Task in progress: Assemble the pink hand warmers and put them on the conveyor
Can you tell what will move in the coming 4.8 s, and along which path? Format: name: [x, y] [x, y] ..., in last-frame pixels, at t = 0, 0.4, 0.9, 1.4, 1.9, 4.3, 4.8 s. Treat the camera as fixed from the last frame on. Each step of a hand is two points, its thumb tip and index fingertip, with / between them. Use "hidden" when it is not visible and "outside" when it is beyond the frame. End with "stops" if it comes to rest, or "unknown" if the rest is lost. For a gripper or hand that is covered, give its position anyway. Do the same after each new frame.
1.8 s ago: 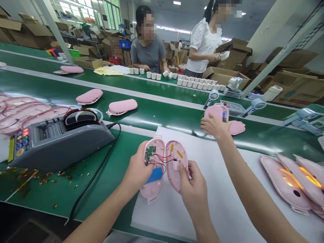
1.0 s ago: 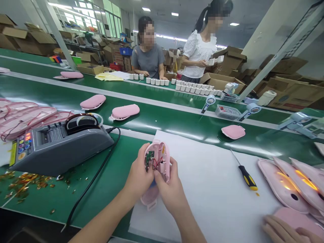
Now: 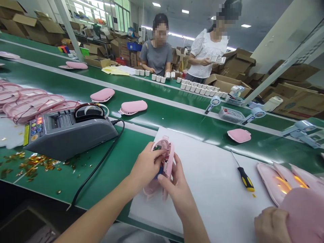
pink hand warmer: [160, 167] [164, 168] [163, 171] [163, 170] [181, 196] [165, 170] [195, 215]
left hand: [161, 155]/[168, 157] [161, 156]/[158, 138] [162, 154]/[164, 145] [165, 162]/[163, 146] [185, 218]/[183, 170] [174, 167]/[165, 138] [182, 186]/[180, 167]
right hand: [160, 172]/[170, 152] [168, 171]/[171, 154] [168, 172]/[169, 156] [159, 177]/[162, 165] [208, 154]/[189, 179] [167, 171]/[169, 155] unknown

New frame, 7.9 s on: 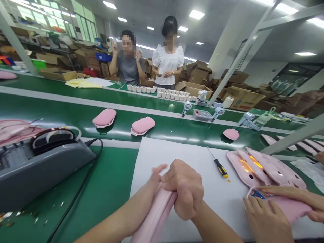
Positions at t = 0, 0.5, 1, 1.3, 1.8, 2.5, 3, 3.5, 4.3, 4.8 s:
pink hand warmer: [156, 216] [157, 228] [140, 215] [131, 174] [155, 187] [156, 200] [153, 203] [151, 228] [175, 128] [176, 128]
pink hand warmer: [104, 118] [104, 118] [104, 118] [104, 118] [104, 118] [104, 118] [104, 118] [104, 118] [104, 118] [122, 114]
left hand: [150, 171]/[166, 169] [157, 178]/[175, 188] unknown
right hand: [183, 178]/[171, 189] [166, 169]/[161, 194] [157, 168]/[162, 183] [154, 171]/[148, 178] [178, 181]/[170, 181] [168, 183]/[160, 186] [165, 205]/[158, 197] [155, 208]/[148, 187] [174, 123]/[179, 121] [160, 153]/[158, 152]

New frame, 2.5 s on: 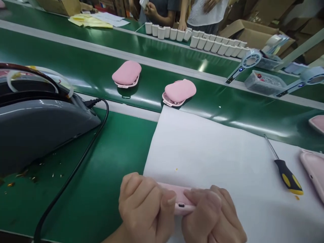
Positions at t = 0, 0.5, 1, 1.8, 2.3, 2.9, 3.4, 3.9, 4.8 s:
pink hand warmer: [176, 199] [172, 205] outside [214, 96] stops
pink hand warmer: [127, 74] [127, 74] [127, 74] [127, 74] [132, 67] [176, 104] [183, 141] [157, 176] [164, 180]
left hand: [164, 191]/[163, 202] [157, 198]/[156, 208] unknown
right hand: [205, 195]/[189, 197] [199, 236]/[185, 218] outside/[166, 182] [221, 86]/[228, 84] [190, 134]/[184, 130] [211, 144]/[219, 121] [186, 168]/[184, 144] [163, 195]/[175, 141] [176, 164]/[170, 165]

